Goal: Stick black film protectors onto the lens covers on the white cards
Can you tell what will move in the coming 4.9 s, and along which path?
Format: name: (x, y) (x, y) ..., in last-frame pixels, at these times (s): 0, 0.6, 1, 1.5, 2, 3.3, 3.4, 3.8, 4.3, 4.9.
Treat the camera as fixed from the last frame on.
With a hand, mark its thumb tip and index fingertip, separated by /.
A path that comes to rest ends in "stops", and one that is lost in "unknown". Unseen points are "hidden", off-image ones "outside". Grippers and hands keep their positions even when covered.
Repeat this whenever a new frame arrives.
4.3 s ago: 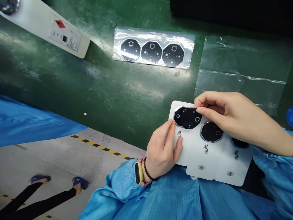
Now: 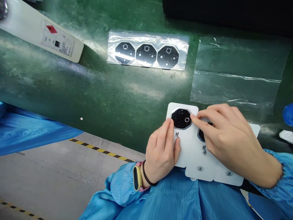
black octagonal film protector: (181, 119) (181, 119) (181, 119) (185, 118) (180, 123) outside outside (280, 149) (280, 142) (281, 141)
white card with lens cover: (179, 135) (179, 135) (179, 135) (177, 136) (169, 140) outside (291, 171) (282, 174) (283, 169) outside
crumpled white wiping cloth: (287, 136) (287, 136) (287, 136) (287, 136) (287, 136) (280, 122) (262, 128) (256, 133) (245, 149) outside
left hand: (177, 138)/(175, 121) (177, 138)/(175, 123) (179, 137)/(173, 119) (187, 127)/(182, 108) (163, 165)/(159, 151) outside outside outside outside outside
right hand: (207, 122)/(189, 121) (200, 136)/(189, 130) (200, 138)/(189, 136) (213, 145)/(193, 137) (291, 198)/outside unknown

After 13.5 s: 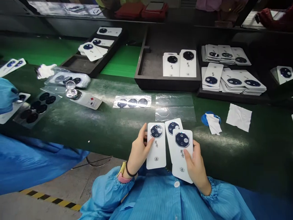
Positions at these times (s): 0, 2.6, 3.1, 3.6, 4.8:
white card with blue lens cover: (156, 145) (141, 145) stops
white card with blue lens cover: (174, 139) (160, 146) stops
white card with blue lens cover: (183, 155) (197, 159) (196, 159) (186, 150) (173, 147)
right hand: (185, 146)/(186, 139) (197, 157)/(201, 141) (198, 155)/(205, 139) (180, 154)/(181, 141) (176, 111)/(169, 104)

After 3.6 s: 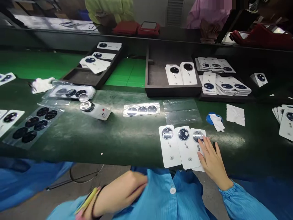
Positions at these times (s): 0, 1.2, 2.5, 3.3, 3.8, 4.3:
white card with blue lens cover: (200, 149) (187, 148) stops
clear sheet of black film protectors: (142, 109) (142, 109) (142, 106) (140, 106) (142, 99) (158, 108)
right hand: (199, 151)/(200, 138) (188, 114)/(182, 108) (174, 113)/(168, 113) (157, 106)/(148, 103) (153, 111)/(150, 110) (165, 96)/(155, 101)

